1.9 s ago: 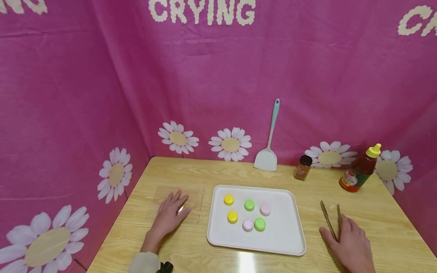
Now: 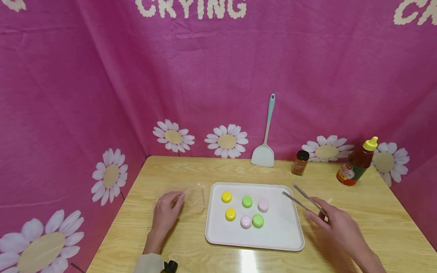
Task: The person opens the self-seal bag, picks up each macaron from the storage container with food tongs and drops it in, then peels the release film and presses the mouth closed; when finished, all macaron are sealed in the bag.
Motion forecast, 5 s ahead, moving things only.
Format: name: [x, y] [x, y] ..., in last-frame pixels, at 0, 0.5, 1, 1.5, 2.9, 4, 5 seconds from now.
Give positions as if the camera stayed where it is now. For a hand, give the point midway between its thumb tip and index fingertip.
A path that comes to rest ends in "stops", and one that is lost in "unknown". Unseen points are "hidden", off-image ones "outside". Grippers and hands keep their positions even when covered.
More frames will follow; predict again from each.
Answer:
metal food tongs: [307, 205] [290, 212] [283, 215] [282, 214] [286, 203] [238, 205] [204, 204]
pink macaron: [263, 206] [263, 206] [263, 206] [263, 206] [267, 193] [217, 201] [187, 203]
right hand: [305, 202] [294, 213] [288, 215] [287, 216] [292, 204] [244, 205] [211, 204]

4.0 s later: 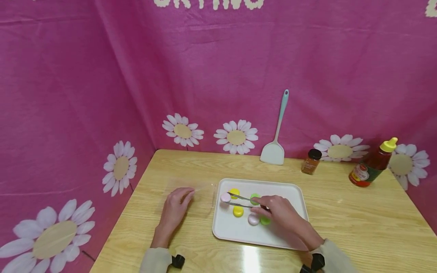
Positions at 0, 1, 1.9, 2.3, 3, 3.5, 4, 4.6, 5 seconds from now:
metal food tongs: [246, 202] [212, 200] [203, 199] [201, 199] [208, 202] [238, 197] [273, 197] [289, 205] [289, 217]
pink macaron: [225, 197] [195, 198] hidden hidden hidden hidden hidden hidden hidden
right hand: [252, 202] [219, 200] [208, 199] [205, 199] [218, 202] [245, 198] [278, 200] [293, 208] [293, 217]

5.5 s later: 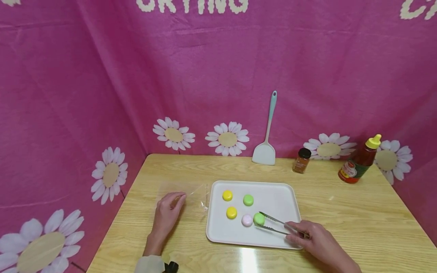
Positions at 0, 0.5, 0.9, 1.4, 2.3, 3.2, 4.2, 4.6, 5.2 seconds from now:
metal food tongs: [280, 227] [280, 227] [280, 227] [281, 226] [277, 219] [253, 205] [212, 200] [203, 200] [195, 200]
green macaron: [259, 219] [259, 219] [259, 219] [260, 217] [257, 211] [232, 200] [192, 199] [186, 201] hidden
right hand: [284, 226] [284, 227] [284, 227] [284, 227] [282, 221] [260, 204] [220, 202] [211, 199] [205, 201]

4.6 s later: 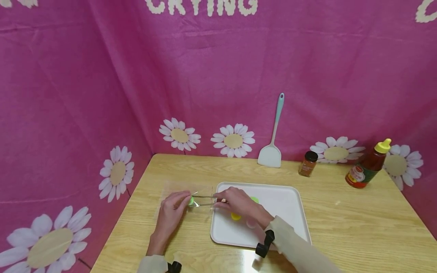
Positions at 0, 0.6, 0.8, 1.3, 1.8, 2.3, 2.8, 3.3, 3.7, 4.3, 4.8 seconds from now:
metal food tongs: [208, 201] [200, 200] [200, 200] [197, 200] [200, 200] [206, 199] [226, 205] [255, 212] [268, 222] [275, 228] [273, 230]
right hand: [216, 200] [210, 201] [208, 201] [205, 202] [206, 202] [215, 201] [235, 208] [261, 214] [273, 224] [279, 229] [278, 230]

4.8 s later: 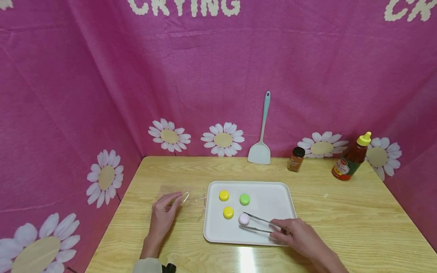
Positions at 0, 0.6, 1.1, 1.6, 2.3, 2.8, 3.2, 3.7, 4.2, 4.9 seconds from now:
metal food tongs: [264, 225] [264, 225] [264, 227] [264, 224] [253, 212] [232, 204] [218, 201] [199, 204] stops
pink macaron: [244, 219] [243, 219] [244, 220] [243, 218] [232, 207] [211, 200] [199, 199] [183, 204] hidden hidden
right hand: [269, 225] [271, 224] [271, 225] [270, 223] [259, 210] [237, 204] [224, 200] [207, 201] [203, 202] [203, 201]

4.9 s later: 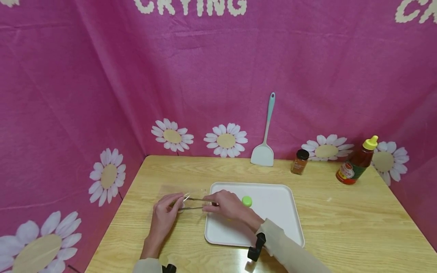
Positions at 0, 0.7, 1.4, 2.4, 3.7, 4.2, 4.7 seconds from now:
metal food tongs: [198, 204] [215, 201] [246, 198] [266, 207] [266, 209] [265, 206] [254, 203]
green macaron: [247, 201] [247, 201] [247, 201] [247, 201] [247, 201] [245, 197] [235, 197]
right hand: [205, 202] [223, 202] [252, 199] [270, 207] [272, 208] [271, 205] [260, 204]

